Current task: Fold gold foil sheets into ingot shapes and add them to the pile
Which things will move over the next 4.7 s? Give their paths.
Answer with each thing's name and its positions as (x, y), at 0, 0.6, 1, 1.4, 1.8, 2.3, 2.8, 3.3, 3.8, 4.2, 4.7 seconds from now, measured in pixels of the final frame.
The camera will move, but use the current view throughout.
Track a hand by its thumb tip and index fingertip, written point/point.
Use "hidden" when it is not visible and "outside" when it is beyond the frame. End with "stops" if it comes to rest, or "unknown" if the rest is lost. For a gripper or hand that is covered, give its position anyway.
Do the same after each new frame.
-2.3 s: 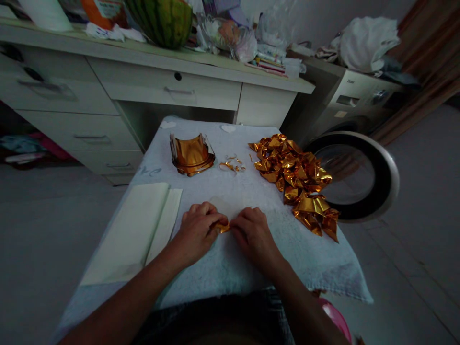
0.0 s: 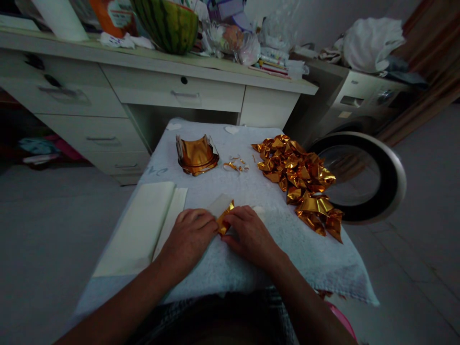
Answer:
right hand: (224, 238)/(222, 224) (225, 227)/(223, 229) (225, 225)/(224, 227) (224, 225)/(225, 227) (226, 224)/(226, 226) (227, 223)/(225, 215) (230, 227)/(226, 215) (231, 226)/(228, 227) (230, 224)/(225, 217) (238, 223)/(228, 211) (233, 209)/(229, 208)

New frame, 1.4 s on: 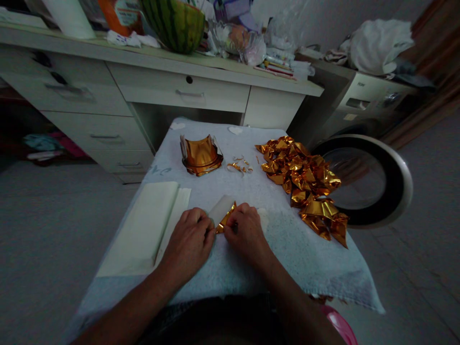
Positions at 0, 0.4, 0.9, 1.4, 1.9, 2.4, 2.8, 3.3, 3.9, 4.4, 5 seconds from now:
left hand: (212, 230)/(213, 234) (213, 230)/(213, 235) (213, 230)/(224, 226) (215, 228)/(223, 225) (213, 229)/(223, 224) (214, 229)/(223, 224) (213, 232)/(224, 225) (219, 232)/(227, 228) (213, 227)/(211, 208) (214, 228)/(223, 219) (218, 223)/(215, 202)
right hand: (227, 226)/(228, 228) (230, 225)/(229, 228) (231, 225)/(229, 217) (233, 229)/(229, 217) (234, 228)/(231, 228) (233, 225)/(229, 218) (242, 225)/(232, 213) (236, 210)/(233, 210) (233, 212)/(228, 196) (235, 213)/(231, 199) (237, 211)/(241, 206)

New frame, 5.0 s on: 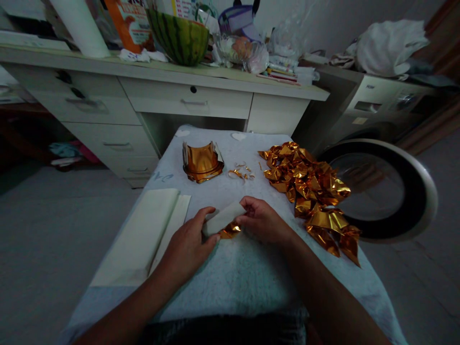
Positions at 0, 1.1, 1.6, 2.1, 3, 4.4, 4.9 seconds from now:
gold foil sheet with white backing: (226, 221) (227, 203) (229, 206) (225, 213) stops
left hand: (216, 233)/(214, 210) (225, 200)/(225, 192) (221, 202)/(227, 192) (218, 211)/(231, 206) (216, 222)/(229, 217) (219, 224)/(225, 219) (218, 225)/(225, 220)
right hand: (236, 221)/(240, 215) (235, 214)/(237, 204) (248, 217)/(237, 200) (236, 233)/(227, 230) (223, 225)/(226, 226) (228, 221)/(228, 223) (228, 220)/(228, 222)

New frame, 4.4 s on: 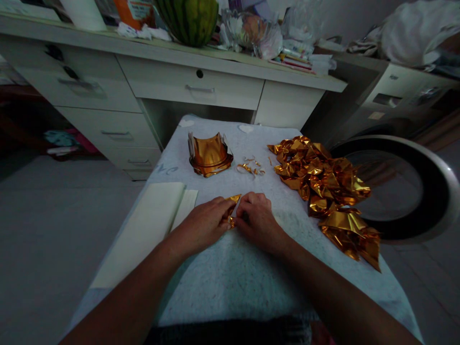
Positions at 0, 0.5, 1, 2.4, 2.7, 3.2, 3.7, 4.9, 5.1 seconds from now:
left hand: (230, 222)/(236, 217) (228, 223)/(235, 217) (230, 223)/(235, 218) (229, 224)/(236, 218) (229, 224)/(236, 217) (228, 220)/(237, 219) (229, 219)/(239, 210) (228, 220)/(243, 202) (228, 220)/(243, 205)
right hand: (238, 219)/(238, 221) (239, 218)/(238, 220) (237, 219)/(238, 220) (235, 220)/(240, 218) (239, 219)/(242, 208) (250, 204)/(251, 195) (250, 201)/(249, 198) (251, 207)/(242, 205) (253, 205)/(241, 203)

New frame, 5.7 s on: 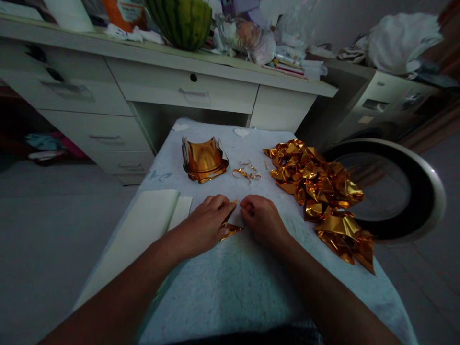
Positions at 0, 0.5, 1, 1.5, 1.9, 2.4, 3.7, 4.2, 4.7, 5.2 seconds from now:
left hand: (226, 227)/(240, 209) (224, 228)/(237, 215) (227, 227)/(239, 213) (228, 227)/(241, 217) (227, 228)/(240, 217) (225, 227)/(240, 216) (226, 227)/(240, 219) (226, 227)/(237, 221) (227, 230)/(244, 228) (220, 228)/(224, 227)
right hand: (245, 211)/(241, 211) (240, 210)/(233, 212) (249, 211)/(240, 199) (251, 205)/(240, 205) (246, 208)/(235, 209) (244, 209)/(237, 207) (243, 216)/(235, 209) (255, 234)/(242, 222) (251, 220)/(242, 221) (244, 228)/(239, 227)

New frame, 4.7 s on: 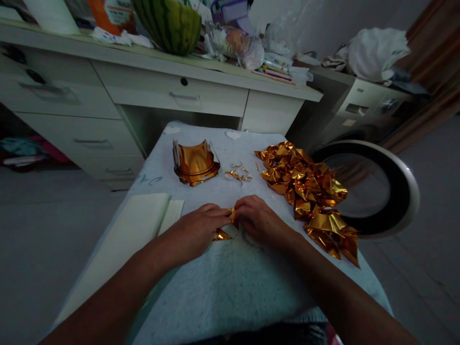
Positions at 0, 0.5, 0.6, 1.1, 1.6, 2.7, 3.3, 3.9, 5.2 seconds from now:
gold foil sheet with white backing: (227, 224) (224, 222) (224, 222) (223, 223) (228, 219) (222, 219) (220, 222) (219, 224) (216, 224)
left hand: (219, 232)/(236, 228) (212, 230)/(215, 228) (212, 230)/(214, 230) (213, 228)/(215, 233) (220, 239)/(221, 233) (211, 228)/(213, 231) (208, 225)/(204, 233) (205, 226)/(202, 231) (200, 230)/(207, 233)
right hand: (243, 221)/(234, 222) (236, 229)/(231, 228) (235, 228)/(230, 229) (235, 230)/(235, 232) (235, 231)/(236, 234) (232, 226)/(230, 229) (230, 219)/(236, 227) (233, 221)/(238, 222) (219, 225)/(225, 220)

